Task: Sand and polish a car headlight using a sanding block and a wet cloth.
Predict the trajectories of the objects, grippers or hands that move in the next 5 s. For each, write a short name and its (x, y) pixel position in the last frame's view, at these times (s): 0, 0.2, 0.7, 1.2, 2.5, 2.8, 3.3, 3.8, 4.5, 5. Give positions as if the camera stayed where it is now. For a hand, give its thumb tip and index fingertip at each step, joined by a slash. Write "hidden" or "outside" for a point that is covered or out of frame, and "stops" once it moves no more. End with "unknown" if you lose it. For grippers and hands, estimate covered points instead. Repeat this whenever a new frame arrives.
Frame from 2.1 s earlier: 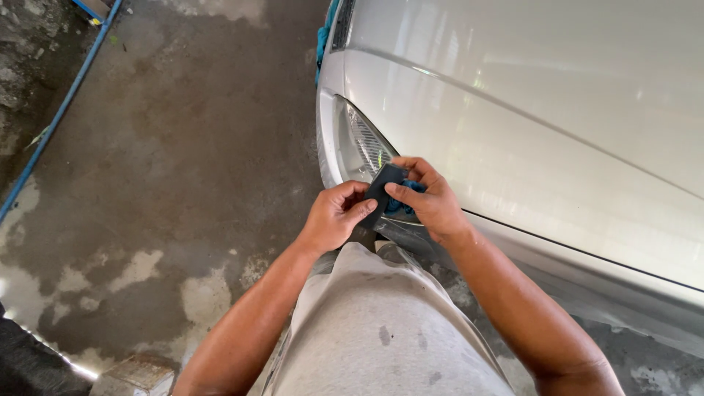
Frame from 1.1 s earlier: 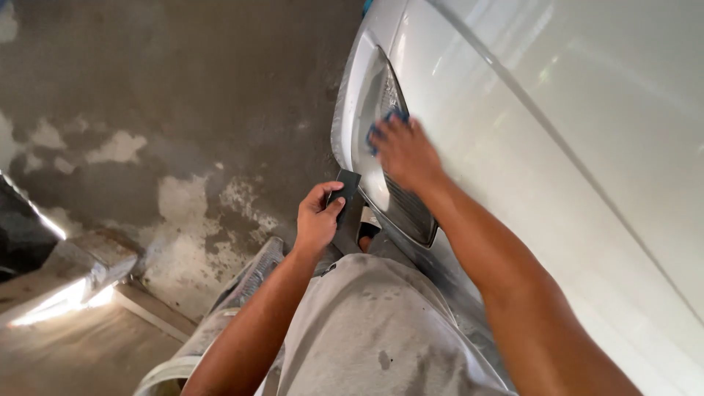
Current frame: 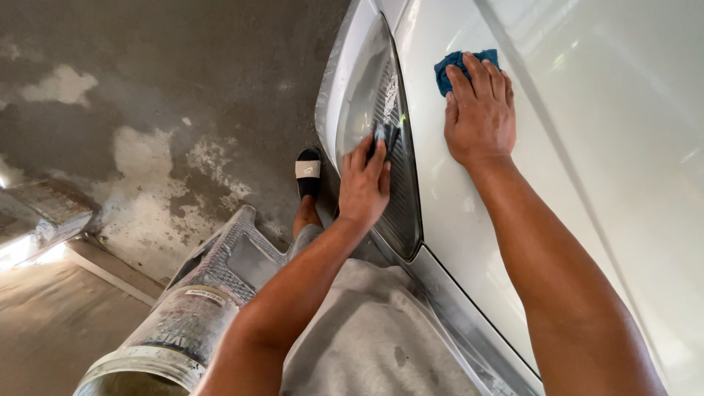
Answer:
black sanding block: (383, 141) (381, 157) (388, 146) (398, 141) (386, 96) (379, 70) (384, 144) (380, 39) stops
blue cloth: (463, 70) (464, 69) (465, 68) (464, 69) (458, 57) (458, 55) (457, 32) (442, 31) (442, 26) (437, 58)
left hand: (386, 164)/(383, 141) (384, 178)/(384, 152) (377, 174)/(383, 149) (391, 165)/(397, 140) (377, 121)/(387, 95) (375, 90)/(381, 70) (381, 165)/(379, 146) (370, 48)/(370, 38) (373, 52)/(374, 44) (378, 55)/(378, 42)
right hand: (449, 99)/(450, 71) (450, 98)/(452, 69) (451, 99)/(451, 69) (449, 97)/(451, 68) (445, 85)/(446, 55) (446, 87)/(447, 58) (448, 64)/(444, 36) (431, 62)/(431, 39) (432, 53)/(429, 28) (421, 66)/(436, 58)

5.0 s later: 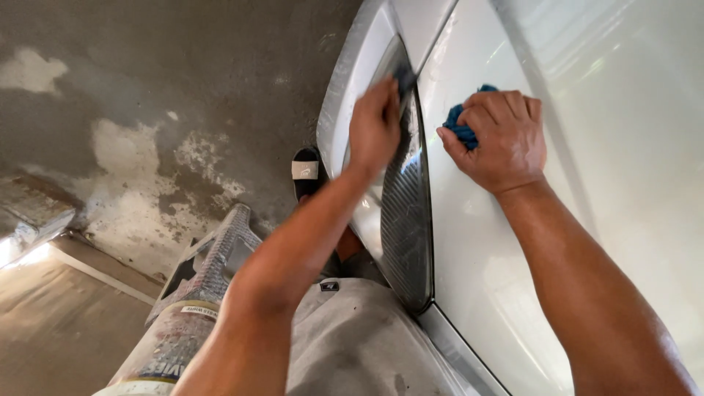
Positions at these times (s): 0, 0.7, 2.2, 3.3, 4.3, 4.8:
black sanding block: (403, 81) (408, 185) (406, 80) (374, 110) (379, 102) (373, 104)
blue cloth: (464, 121) (449, 183) (431, 195) (432, 189) stops
left hand: (394, 98)/(394, 82) (400, 205)/(404, 191) (395, 97)/(396, 83) (368, 124)/(365, 112) (370, 115)/(372, 101) (367, 117)/(368, 106)
right hand: (444, 128)/(462, 121) (439, 168)/(450, 173) (416, 215)/(423, 201) (413, 213)/(419, 185) stops

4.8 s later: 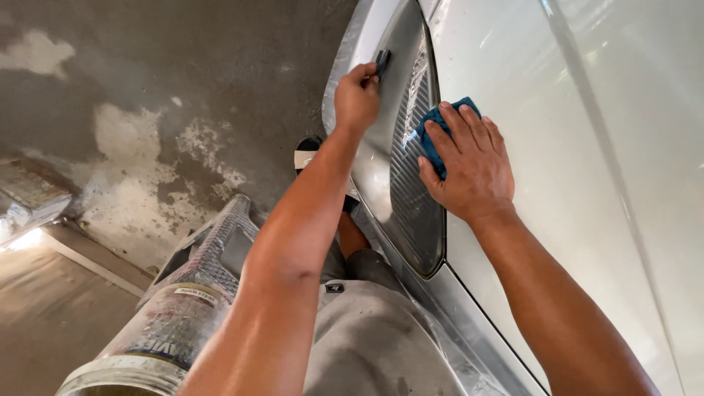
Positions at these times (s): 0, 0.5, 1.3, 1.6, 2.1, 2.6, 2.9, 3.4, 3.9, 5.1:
black sanding block: (381, 64) (375, 83) (385, 147) (379, 66) (402, 33) (411, 27) (414, 106) (409, 118) (393, 142) (236, 164)
blue cloth: (443, 130) (443, 132) (443, 124) (443, 129) (444, 129) (443, 129) (443, 128) (445, 130) (443, 127) (360, 177)
left hand: (374, 77)/(375, 68) (369, 94)/(368, 83) (382, 167)/(381, 154) (375, 79)/(373, 68) (395, 49)/(394, 36) (401, 41)/(402, 25) (406, 125)/(411, 104) (398, 138)/(403, 119) (388, 168)/(390, 147) (231, 163)/(237, 149)
right hand: (423, 159)/(430, 124) (424, 161)/(431, 125) (424, 156)/(432, 122) (426, 155)/(433, 122) (425, 157)/(432, 124) (425, 160)/(432, 126) (424, 158)/(431, 127) (424, 158)/(431, 126) (423, 156)/(430, 124) (353, 206)/(356, 194)

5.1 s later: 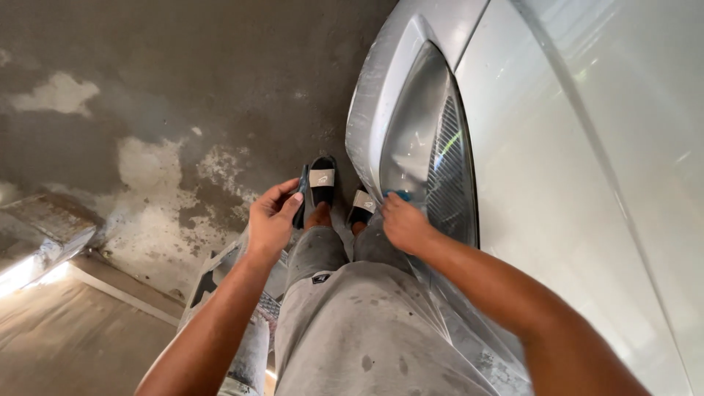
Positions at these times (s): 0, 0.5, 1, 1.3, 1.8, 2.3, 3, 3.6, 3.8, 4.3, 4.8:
black sanding block: (301, 195) (335, 187) (430, 214) (425, 204) (408, 209) (405, 205) (435, 167) (449, 217) (460, 222) (459, 246) (449, 181)
blue cloth: (399, 197) (412, 163) (501, 202) (496, 209) (483, 208) (479, 209) (496, 202) stops
left hand: (299, 195)/(301, 182) (332, 189)/(327, 173) (436, 232)/(434, 216) (423, 218)/(422, 202) (410, 220)/(406, 208) (411, 216)/(405, 202) (432, 190)/(436, 172) (447, 238)/(452, 218) (452, 245)/(459, 226) (470, 272)/(461, 247) (470, 213)/(450, 179)
right hand: (395, 224)/(396, 212) (411, 195)/(400, 183) (486, 226)/(484, 202) (484, 228)/(482, 206) (473, 227)/(469, 208) (470, 229)/(467, 209) (481, 222)/(483, 197) (487, 219)/(490, 194) stops

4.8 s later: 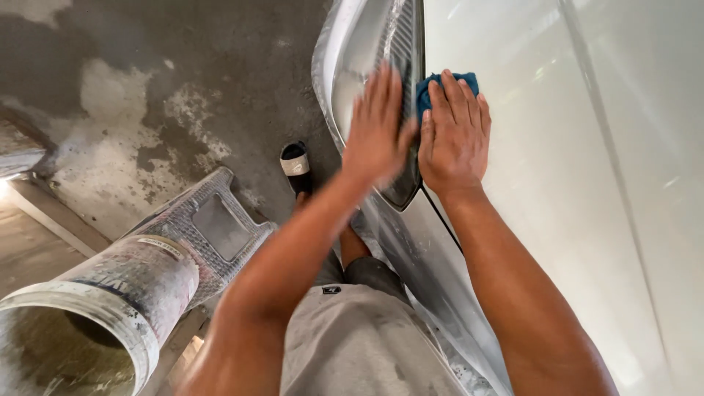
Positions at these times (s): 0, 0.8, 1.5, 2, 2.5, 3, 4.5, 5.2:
black sanding block: (393, 73) (399, 124) (405, 55) (409, 3) (408, 32) (396, 72) (360, 68) (249, 108)
blue cloth: (444, 91) (446, 99) (448, 91) (446, 90) (450, 91) (452, 90) (444, 88) outside
left hand: (414, 120)/(394, 71) (419, 167)/(399, 123) (419, 57)/(398, 11) (426, 45)/(406, 1) (422, 71)/(402, 26) (408, 117)/(390, 70) (365, 94)/(357, 61) (245, 123)/(251, 102)
right hand: (428, 114)/(433, 85) (432, 115)/(438, 85) (431, 114)/(435, 82) (430, 115)/(438, 81) (432, 123)/(434, 81) (432, 120)/(437, 80) (421, 121)/(427, 83) (366, 1)/outside

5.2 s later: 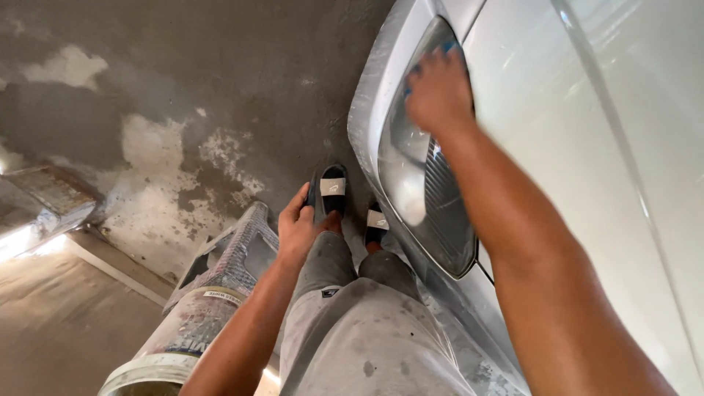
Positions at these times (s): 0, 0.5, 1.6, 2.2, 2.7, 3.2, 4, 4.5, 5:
black sanding block: (310, 195) (346, 166) (461, 238) (462, 244) (460, 228) (464, 243) (470, 161) hidden hidden
blue cloth: (432, 64) (453, 163) (553, 197) (553, 198) (553, 200) (554, 202) (556, 204) (554, 201) (545, 190)
left hand: (309, 210)/(311, 188) (343, 182)/(339, 154) (487, 285)/(457, 238) (497, 287)/(457, 243) (474, 256)/(436, 210) (496, 294)/(465, 245) (512, 209)/(469, 156) (504, 186)/(465, 138) (502, 170)/(460, 124)
right hand: (411, 96)/(415, 75) (455, 189)/(447, 160) (540, 214)/(547, 183) (539, 214)/(548, 182) (537, 215)/(545, 183) (538, 217)/(545, 185) (541, 218)/(549, 187) (538, 215)/(548, 183) (530, 207)/(537, 174)

